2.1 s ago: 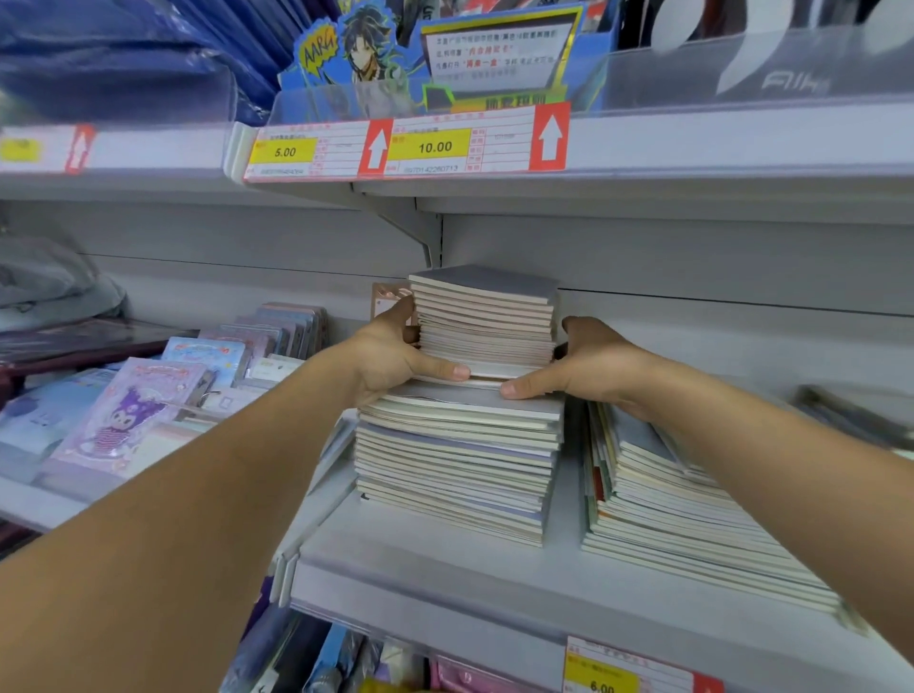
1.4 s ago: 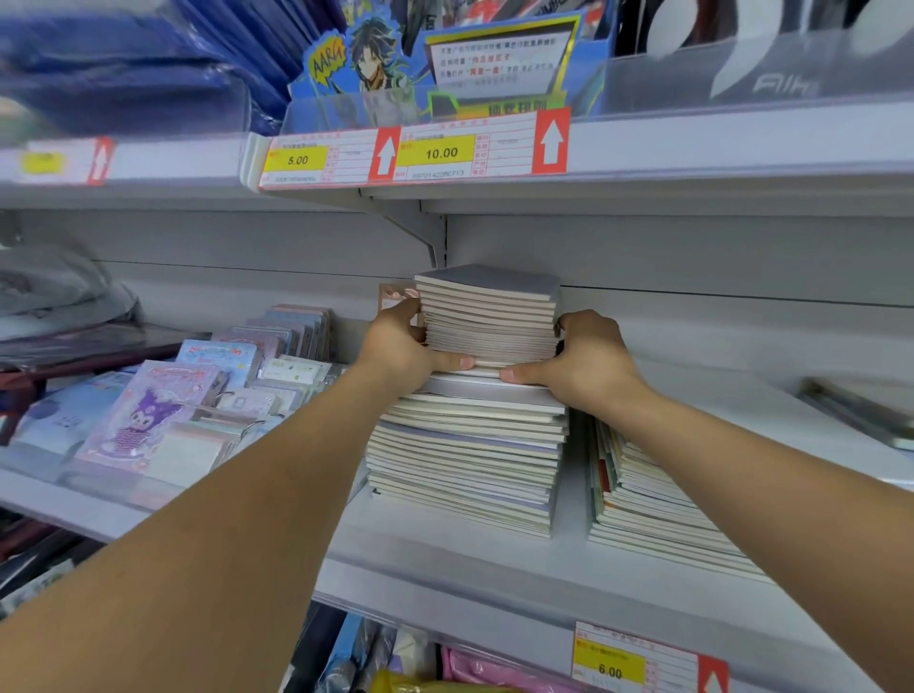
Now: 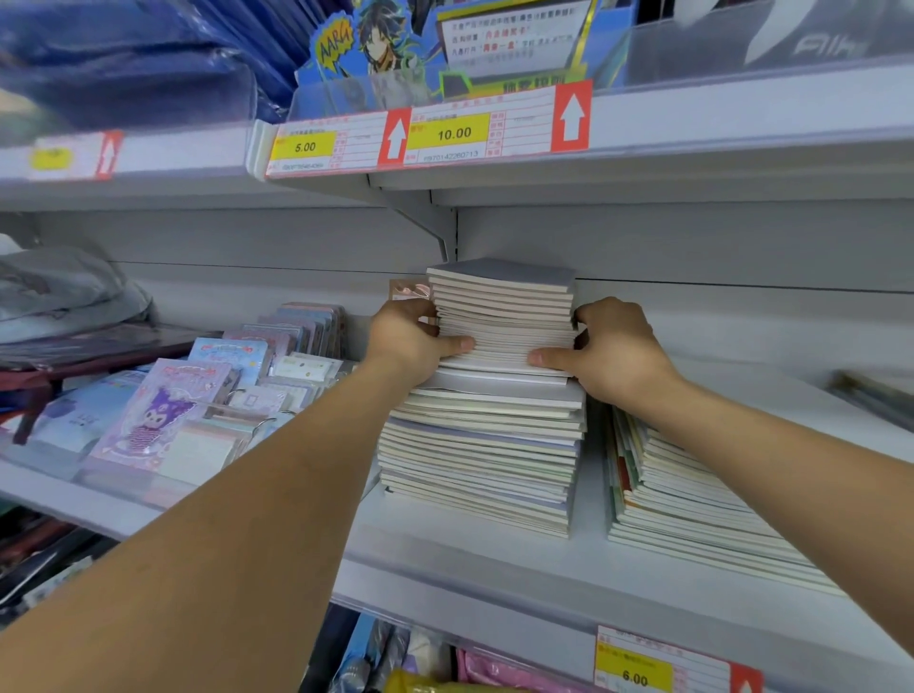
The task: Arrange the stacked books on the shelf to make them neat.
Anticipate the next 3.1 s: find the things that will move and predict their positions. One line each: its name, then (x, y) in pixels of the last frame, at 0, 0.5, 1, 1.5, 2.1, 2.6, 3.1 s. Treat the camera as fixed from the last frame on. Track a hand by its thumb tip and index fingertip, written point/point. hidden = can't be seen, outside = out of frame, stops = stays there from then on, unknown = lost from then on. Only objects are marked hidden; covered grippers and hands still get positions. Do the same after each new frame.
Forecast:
left hand: (471, 343)/(454, 312) (481, 377)/(468, 323) (474, 367)/(448, 314) (468, 372)/(454, 331) (466, 363)/(448, 309) (469, 363)/(447, 321) (523, 321)/(475, 289)
right hand: (525, 357)/(543, 332) (525, 384)/(544, 346) (527, 373)/(543, 331) (520, 374)/(542, 342) (520, 370)/(551, 335) (532, 376)/(560, 337) (599, 255)/(562, 322)

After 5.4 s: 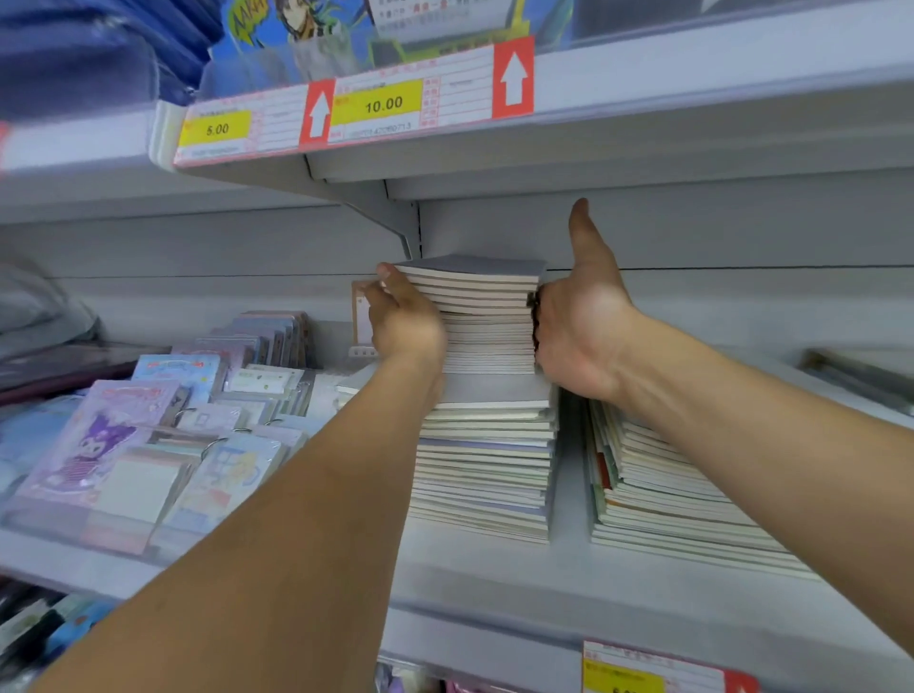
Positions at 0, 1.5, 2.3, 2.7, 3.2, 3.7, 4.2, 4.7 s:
left hand: (375, 268)/(380, 280) (386, 257)/(375, 267) (362, 236)/(439, 297) (392, 242)/(406, 291) (386, 236)/(446, 288) (370, 237)/(442, 284) (407, 250)/(378, 258) (407, 255)/(391, 258)
right hand: (552, 200)/(488, 284) (572, 227)/(511, 273) (584, 223)/(516, 286) (562, 209)/(505, 281) (572, 216)/(502, 268) (580, 221)/(513, 255) (604, 212)/(530, 274) (582, 218)/(493, 275)

